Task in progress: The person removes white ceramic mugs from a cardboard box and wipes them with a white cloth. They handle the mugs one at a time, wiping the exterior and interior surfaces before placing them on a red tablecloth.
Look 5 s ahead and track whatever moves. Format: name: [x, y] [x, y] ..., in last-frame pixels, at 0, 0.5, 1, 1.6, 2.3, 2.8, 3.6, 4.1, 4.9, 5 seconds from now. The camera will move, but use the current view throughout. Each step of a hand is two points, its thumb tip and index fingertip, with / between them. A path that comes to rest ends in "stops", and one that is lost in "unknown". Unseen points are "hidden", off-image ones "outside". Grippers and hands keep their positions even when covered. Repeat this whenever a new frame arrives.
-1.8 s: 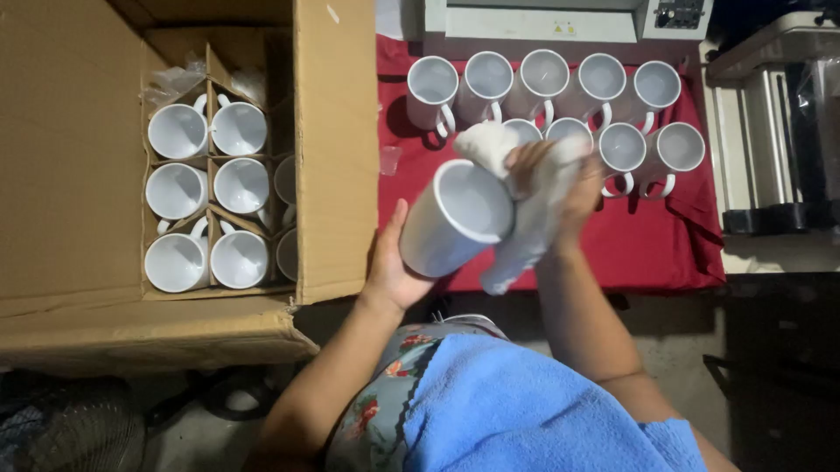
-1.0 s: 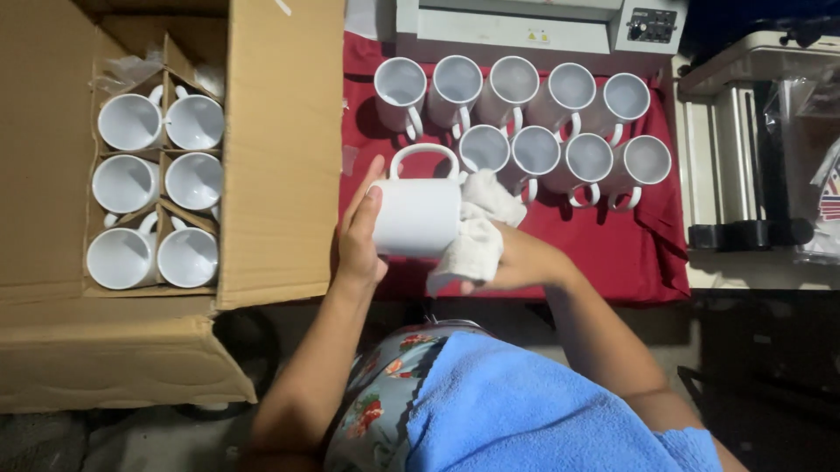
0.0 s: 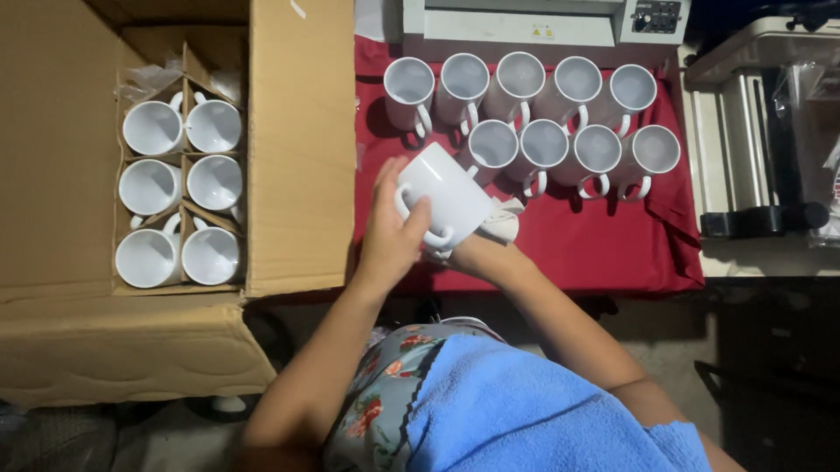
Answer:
white ceramic mug: [445, 197] [452, 182] [441, 190] [442, 192] [436, 192] [448, 192] [431, 192] [385, 172] [379, 181] [377, 187]
white cloth: [496, 223] [456, 234] [445, 241] [429, 252] [432, 255] [459, 242] [440, 247] [463, 229] [394, 256] [394, 256]
left hand: [424, 201]/[402, 161] [400, 186]/[377, 153] [429, 196]/[376, 141] [425, 192]/[382, 137] [405, 193]/[386, 138] [394, 179]/[396, 143] [416, 189]/[375, 153] [341, 163]/[389, 156] [341, 173]/[368, 162] [347, 176]/[357, 169]
right hand: [420, 250]/[412, 219] [458, 235]/[438, 216] [441, 259]/[428, 197] [502, 235]/[427, 193] [516, 234]/[433, 189] [435, 267]/[428, 187] [440, 245]/[426, 211] [533, 207]/[461, 190] [410, 230]/[412, 205] [416, 231]/[424, 192]

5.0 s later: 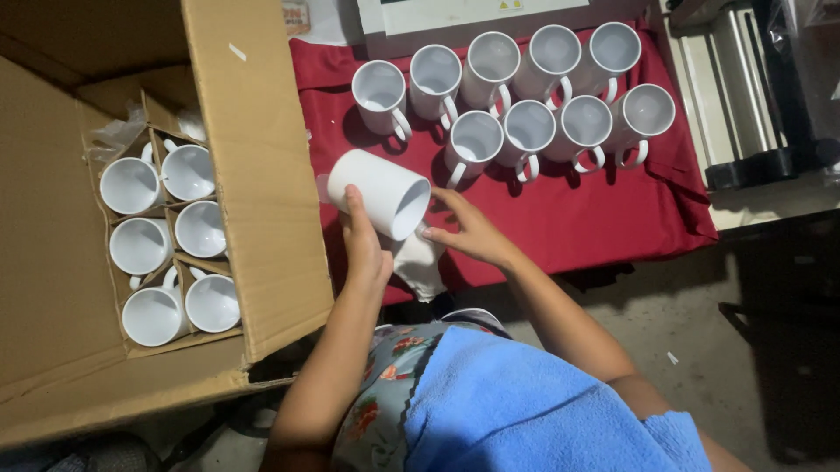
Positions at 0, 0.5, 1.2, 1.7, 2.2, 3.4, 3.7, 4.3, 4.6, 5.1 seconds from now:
white ceramic mug: [379, 194] [416, 186] [428, 172] [418, 168] [400, 164] stops
white ceramic mug: [188, 172] [188, 172] [188, 172] [188, 172] [188, 172] [221, 149] [152, 121] [397, 255] [436, 198] [392, 197]
left hand: [347, 190]/[355, 179] [383, 179]/[388, 191] [410, 182]/[406, 185] [486, 275]/[478, 227] [139, 127]/[123, 103] [178, 123]/[186, 126] [100, 77]/[122, 81] [338, 248]/[369, 251] [381, 259]/[388, 212] [375, 222]/[381, 204]
right hand: [427, 232]/[427, 190] [435, 205]/[436, 219] [438, 191]/[434, 204] [420, 194]/[417, 196] [379, 197]/[368, 191] [272, 264]/[249, 251] [285, 254]/[262, 244] [462, 181]/[429, 149] [481, 157]/[450, 159] [406, 251]/[391, 224]

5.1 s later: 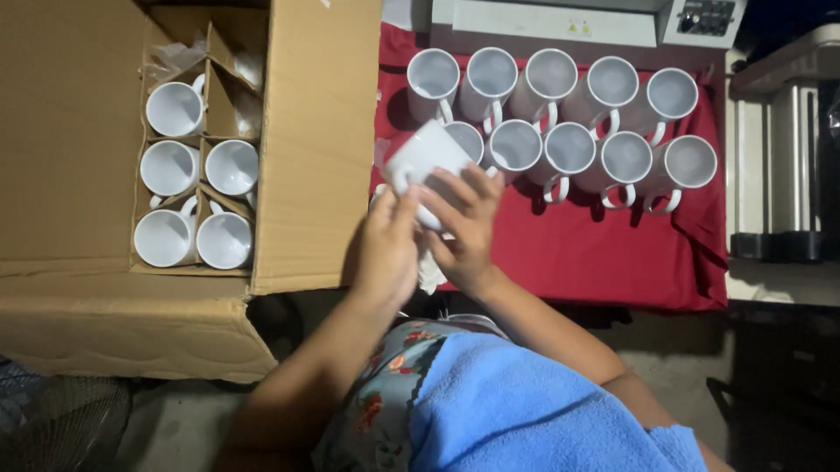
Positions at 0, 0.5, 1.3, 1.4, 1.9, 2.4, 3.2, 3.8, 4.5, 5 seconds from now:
white cloth: [428, 269] [417, 251] [443, 145] [447, 141] [447, 149] [486, 166] [487, 220] [444, 257] [459, 257] [431, 274]
white ceramic mug: [432, 174] [391, 183] [413, 163] [415, 169] [445, 211] [457, 199] [445, 215] [447, 200] [454, 193] [435, 185]
left hand: [415, 189]/[423, 175] [366, 190]/[367, 170] [400, 187]/[400, 171] [403, 192]/[411, 188] [407, 197]/[422, 179] [421, 201]/[419, 177] [387, 177]/[390, 138] [370, 180]/[375, 151] [388, 186]/[390, 159] [412, 189]/[413, 164]
right hand: [435, 225]/[430, 193] [431, 220]/[446, 216] [423, 202]/[436, 165] [442, 187]/[457, 150] [477, 185]/[470, 180] [548, 171]/[523, 181] [438, 290]/[418, 235] [495, 252]/[448, 196] [509, 249]/[460, 192] [505, 236]/[452, 199]

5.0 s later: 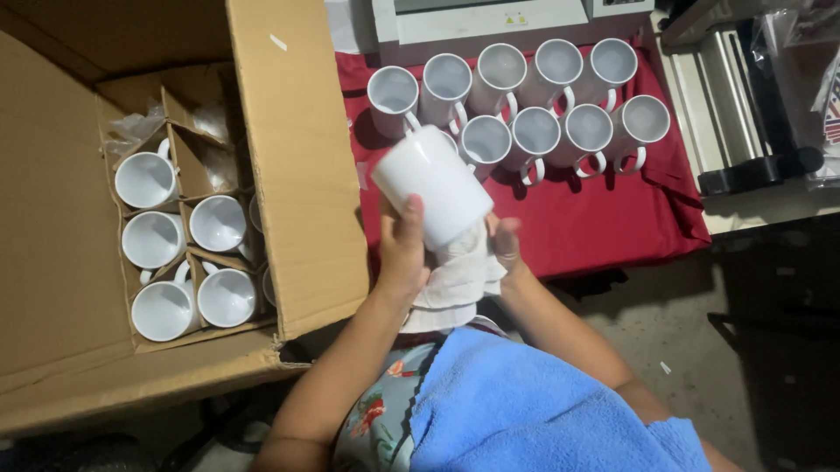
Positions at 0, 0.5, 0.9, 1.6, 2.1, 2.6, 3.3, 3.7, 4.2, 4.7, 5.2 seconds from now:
white cloth: [455, 275] [467, 205] [486, 220] [521, 240] [513, 223] [511, 151] [481, 164] [530, 176] [453, 198] [450, 257] [458, 250]
white ceramic mug: [432, 187] [412, 190] [441, 206] [467, 223] [440, 195] [439, 200] [447, 206] [437, 199] [403, 182] [434, 185] [454, 182]
left hand: [415, 198]/[407, 173] [424, 207]/[379, 179] [457, 228]/[396, 173] [457, 244]/[432, 172] [467, 221]/[403, 170] [393, 190]/[448, 183] [397, 183]/[453, 182] [390, 185]/[443, 179] [392, 192]/[401, 184] [419, 203]/[422, 175] [409, 197]/[414, 181]
right hand: [515, 221]/[452, 197] [497, 217]/[482, 183] [491, 166]/[468, 159] [496, 160]/[478, 167] [512, 155]/[490, 154] [538, 138]/[521, 122] [480, 157]/[472, 168] [569, 155]/[562, 135] [407, 268]/[419, 219] [520, 177]/[437, 167] [464, 218]/[457, 187]

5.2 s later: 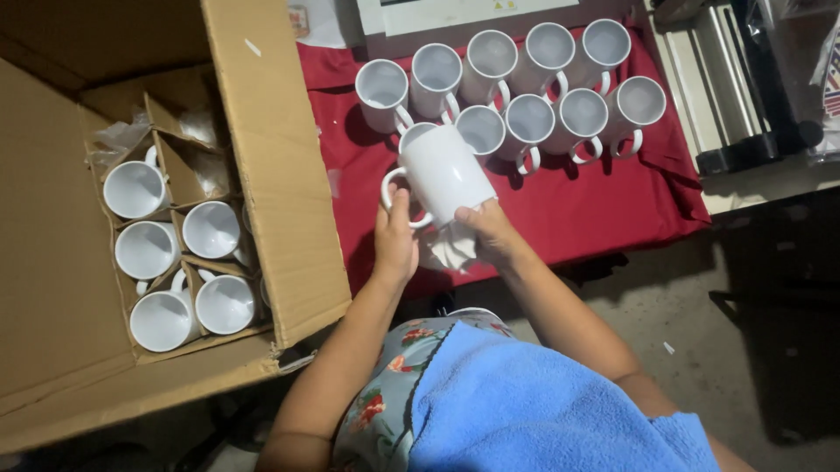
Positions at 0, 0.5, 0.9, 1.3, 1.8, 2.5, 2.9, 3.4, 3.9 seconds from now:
white cloth: [453, 244] [483, 205] [481, 214] stops
white ceramic mug: [446, 174] [377, 164] [405, 166] [454, 156] [602, 78] [578, 54] [575, 43] [579, 18] [579, 18]
white ceramic mug: [134, 190] [134, 190] [134, 190] [134, 190] [134, 190] [134, 190] [134, 190] [134, 190] [140, 173]
left hand: [401, 191]/[406, 175] [355, 199]/[362, 178] [390, 212]/[377, 183] [438, 210]/[423, 180] [433, 222]/[442, 210] [427, 225]/[436, 216] [425, 228]/[427, 213] [305, 257]/[285, 217] [136, 130]/[122, 122]
right hand: [458, 211]/[449, 180] [493, 202]/[488, 189] [438, 213]/[457, 163] [484, 187]/[498, 143] [592, 85]/[646, 32] [566, 45]/[613, 6] [563, 35]/outside [312, 148]/[289, 90] [156, 149]/[144, 105]

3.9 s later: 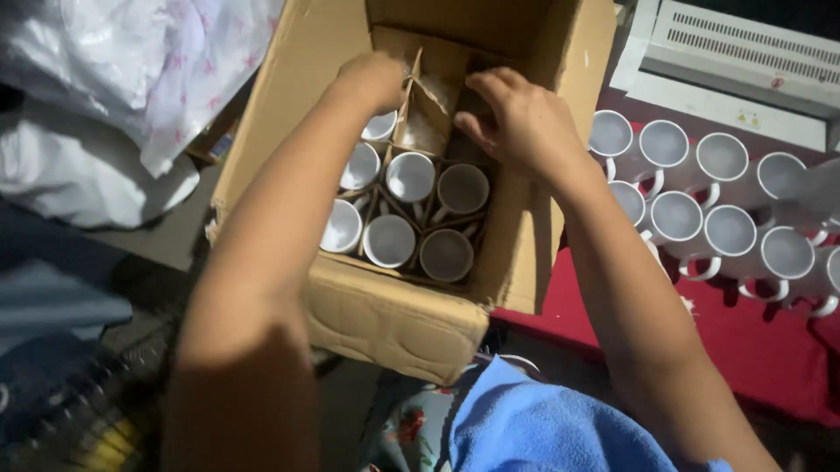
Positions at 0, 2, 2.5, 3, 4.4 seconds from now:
white cloth: [663, 273] [663, 273] [663, 273] [663, 273] [613, 248]
white ceramic mug: [378, 121] [458, 32] [545, 107] [593, 189] [548, 241]
left hand: [403, 90]/[394, 78] outside [581, 51]/[591, 49] [578, 330]/[593, 296] [559, 296]/[557, 293]
right hand: [462, 119]/[474, 83] [507, 82]/[542, 24] [635, 91]/[645, 87] [621, 253]/[622, 257] [599, 272]/[589, 263]

